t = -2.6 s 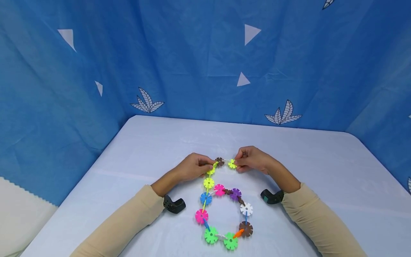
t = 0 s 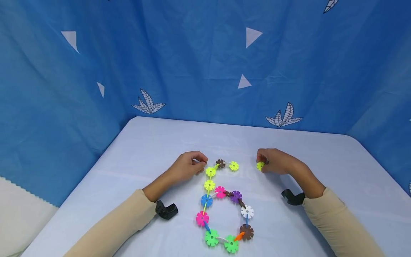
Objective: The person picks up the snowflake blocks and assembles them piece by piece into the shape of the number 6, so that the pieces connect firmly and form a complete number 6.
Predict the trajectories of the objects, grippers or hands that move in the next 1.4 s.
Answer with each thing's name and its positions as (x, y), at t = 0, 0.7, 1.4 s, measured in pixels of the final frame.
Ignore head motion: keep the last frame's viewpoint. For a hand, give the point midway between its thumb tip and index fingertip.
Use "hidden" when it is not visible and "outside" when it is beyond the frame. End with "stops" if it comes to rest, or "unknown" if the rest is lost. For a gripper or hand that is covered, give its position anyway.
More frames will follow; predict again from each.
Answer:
neon yellow snowflake block: (261, 166) (241, 166) (240, 167)
right hand: (259, 169) (244, 168) (242, 170)

